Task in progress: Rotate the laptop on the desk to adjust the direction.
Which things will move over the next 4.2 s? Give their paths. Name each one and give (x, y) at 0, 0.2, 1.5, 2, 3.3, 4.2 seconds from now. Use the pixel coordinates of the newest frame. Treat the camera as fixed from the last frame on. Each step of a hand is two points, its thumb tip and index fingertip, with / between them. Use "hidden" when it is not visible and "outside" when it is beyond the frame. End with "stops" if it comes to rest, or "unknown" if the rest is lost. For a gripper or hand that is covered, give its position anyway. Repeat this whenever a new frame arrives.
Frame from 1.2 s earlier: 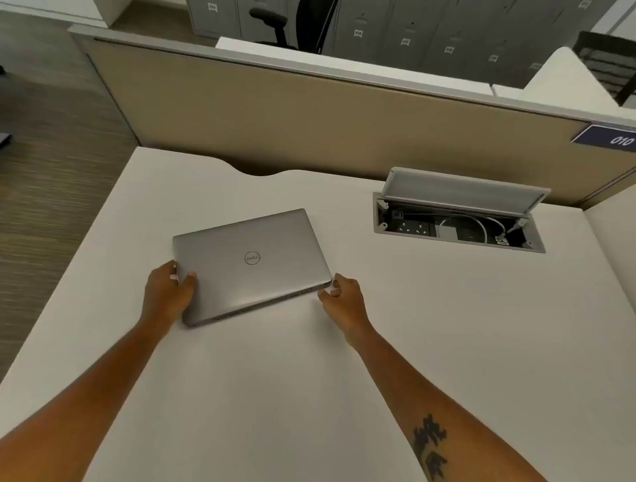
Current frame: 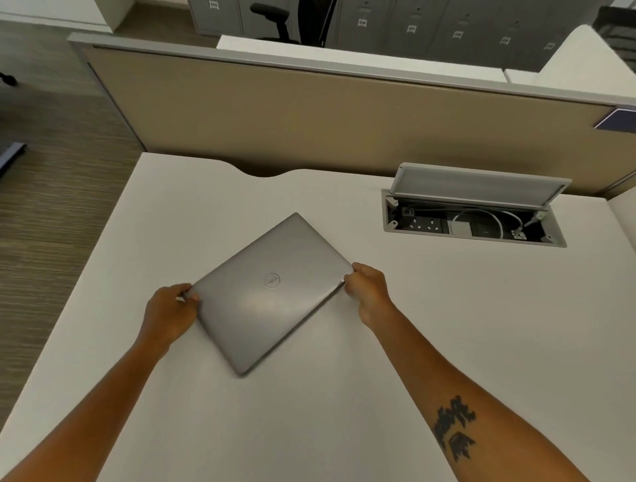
silver Dell laptop: (271, 283) (277, 293) (285, 311) (294, 321) (321, 323) (330, 323)
left hand: (193, 296)/(194, 292) (199, 321)/(201, 317) (253, 299)/(245, 298) (251, 313)/(254, 335) (268, 299)/(257, 315) (271, 300)/(257, 294)
right hand: (348, 289)/(346, 281) (350, 286)/(351, 276) (323, 359)/(316, 337) (339, 348)/(339, 350) (368, 340)/(387, 314) (382, 356)/(389, 348)

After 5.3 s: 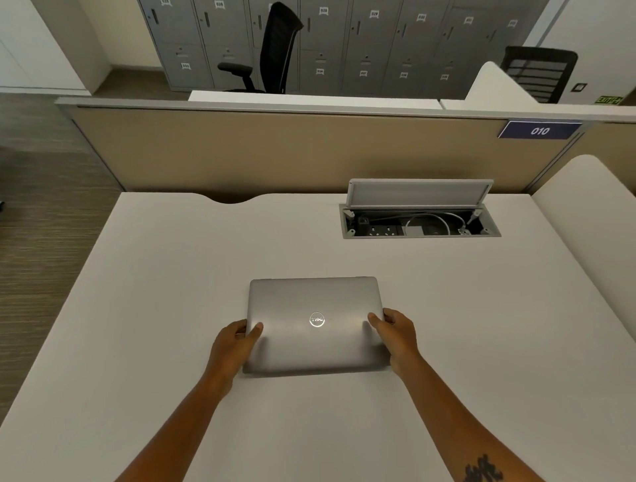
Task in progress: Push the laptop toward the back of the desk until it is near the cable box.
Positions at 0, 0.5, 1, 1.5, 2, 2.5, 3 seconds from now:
silver Dell laptop: (317, 322) (324, 313) (332, 295) (335, 287) stops
left hand: (259, 324)/(251, 323) (255, 301)/(265, 313) (264, 282)/(278, 293) (268, 277)/(281, 287) (267, 272)/(281, 283) stops
right hand: (371, 316)/(374, 320) (383, 299)/(380, 305) (391, 282)/(387, 289) (391, 274)/(386, 278) stops

